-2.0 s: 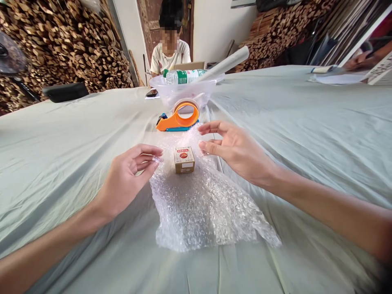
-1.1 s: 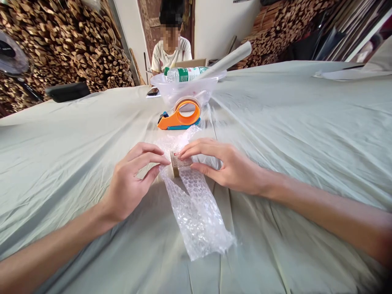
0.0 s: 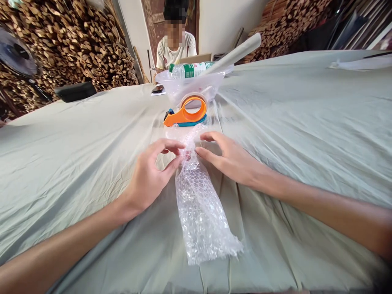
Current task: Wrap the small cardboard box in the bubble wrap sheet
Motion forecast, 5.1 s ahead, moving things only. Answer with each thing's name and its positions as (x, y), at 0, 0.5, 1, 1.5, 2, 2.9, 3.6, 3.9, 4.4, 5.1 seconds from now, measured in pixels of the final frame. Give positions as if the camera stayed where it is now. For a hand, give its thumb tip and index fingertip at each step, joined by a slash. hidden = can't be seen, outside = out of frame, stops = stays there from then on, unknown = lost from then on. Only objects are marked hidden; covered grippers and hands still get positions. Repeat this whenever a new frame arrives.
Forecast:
clear bubble wrap sheet: (197, 196) (200, 198) (204, 204) (211, 210) (213, 212) (218, 203) (177, 178) (190, 186) (189, 158) (189, 159)
right hand: (196, 145)/(197, 140) (188, 154)/(191, 158) (190, 155)/(192, 146) (195, 157)/(190, 153) (209, 150)/(193, 150) (200, 167)/(182, 159) (200, 175)/(181, 156) (195, 167)/(190, 164) (191, 159)/(203, 167) (195, 161)/(188, 157)

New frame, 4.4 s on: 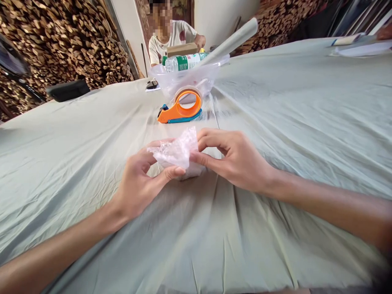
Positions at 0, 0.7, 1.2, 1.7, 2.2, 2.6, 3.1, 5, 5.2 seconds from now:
clear bubble wrap sheet: (181, 155) (182, 157) (183, 165) (183, 165) (183, 164) (186, 168) (198, 172) (193, 172) (194, 173)
left hand: (185, 166)/(180, 168) (180, 145)/(170, 133) (172, 151)/(178, 147) (190, 180)/(179, 151) (187, 176)/(179, 152) (185, 176)/(181, 155) (186, 180)/(196, 164) (187, 180)/(192, 162) (185, 182)/(193, 168)
right hand: (182, 156)/(196, 164) (187, 158)/(180, 154) (183, 180)/(176, 154) (183, 181)/(176, 148) (182, 179)/(174, 153) (192, 186)/(184, 170) (208, 155)/(194, 147) (353, 128)/(368, 126) (196, 144)/(193, 151)

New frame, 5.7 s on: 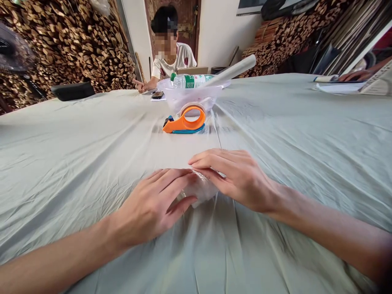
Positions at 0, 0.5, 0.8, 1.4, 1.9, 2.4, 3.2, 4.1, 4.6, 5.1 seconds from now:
clear bubble wrap sheet: (198, 188) (199, 188) (201, 188) (199, 186) (198, 186) (206, 183) (199, 185) (193, 177) stops
left hand: (191, 194)/(196, 179) (190, 189)/(195, 184) (190, 191)/(194, 187) (189, 190)/(193, 187) (187, 190)/(189, 191) (190, 189)/(201, 172) (195, 199)/(188, 158) (165, 183)/(199, 170) (174, 186)/(202, 178) (177, 187)/(195, 175)
right hand: (198, 166)/(194, 170) (201, 170)/(195, 176) (202, 170)/(197, 176) (205, 178)/(198, 181) (203, 184)/(199, 186) (220, 153)/(202, 164) (215, 165)/(202, 161) (205, 179)/(206, 181) (204, 179)/(205, 184) (203, 183)/(201, 185)

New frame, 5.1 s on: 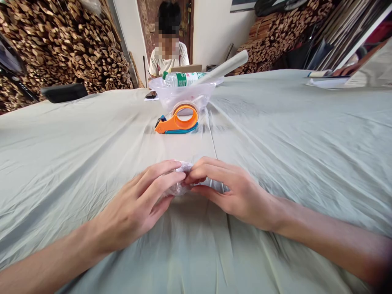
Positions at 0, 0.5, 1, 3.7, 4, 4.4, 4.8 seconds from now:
small cardboard box: hidden hidden (172, 167) hidden hidden hidden (157, 177)
clear bubble wrap sheet: (181, 178) (179, 178) (171, 170) (170, 174) (154, 190) (161, 197) (156, 205)
left hand: (166, 191)/(183, 178) (167, 190)/(187, 182) (164, 172)/(168, 160) (165, 167)/(165, 152) (159, 160)/(158, 142) (166, 175)/(165, 150) (142, 163)/(155, 148)
right hand: (193, 186)/(189, 189) (201, 182)/(195, 192) (199, 185)/(198, 197) (252, 172)/(263, 160) (179, 176)/(166, 172) (175, 180)/(178, 168) (181, 181)/(169, 183)

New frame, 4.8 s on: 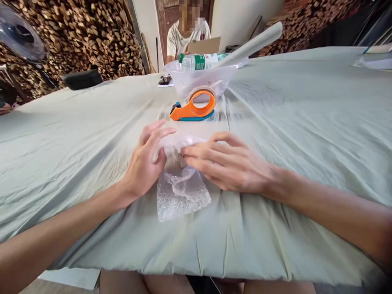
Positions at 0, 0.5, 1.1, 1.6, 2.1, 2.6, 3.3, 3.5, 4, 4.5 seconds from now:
small cardboard box: (176, 160) (186, 151) (188, 148) (195, 147) (206, 135) (202, 137) (198, 142) (216, 124) (237, 117) (237, 117)
clear bubble wrap sheet: (181, 180) (183, 173) (179, 166) (182, 164) (185, 152) (202, 155) (202, 151) (198, 150) stops
left hand: (161, 147)/(174, 133) (172, 150)/(173, 139) (176, 161)/(190, 130) (186, 169)/(185, 139) (173, 159)/(179, 145) (177, 177)/(201, 173) (183, 176)/(190, 138) (185, 176)/(189, 140) (176, 163)/(183, 142) (181, 166)/(181, 144)
right hand: (199, 164)/(188, 165) (193, 158)/(188, 137) (191, 155)/(189, 137) (201, 144)/(194, 135) (211, 134)/(206, 118) (212, 138)/(203, 123) (197, 154)/(196, 128) (216, 133)/(214, 114) (230, 125)/(227, 107) (211, 159)/(206, 144)

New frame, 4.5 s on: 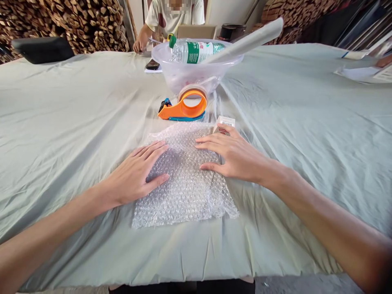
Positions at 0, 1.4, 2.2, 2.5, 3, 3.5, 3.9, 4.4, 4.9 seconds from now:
small cardboard box: (226, 125) (182, 161) (182, 162) (182, 162) (182, 162) (182, 162) (182, 162) hidden hidden
clear bubble wrap sheet: (184, 176) (184, 176) (195, 182) (197, 176) (196, 176) (184, 173) (182, 177) stops
left hand: (169, 175)/(169, 148) (168, 180)/(170, 143) (150, 159)/(164, 154) (158, 154)/(161, 155) (156, 165)/(158, 163) (161, 159)/(160, 153) (168, 160)/(168, 155) (162, 161)/(177, 150) (175, 158)/(178, 153)
right hand: (198, 166)/(194, 149) (191, 169)/(183, 146) (190, 169)/(181, 149) (207, 144)/(209, 138) (205, 147)/(207, 130) (199, 151)/(199, 129) (192, 166)/(181, 161) (193, 164)/(183, 159) (189, 163)/(181, 168)

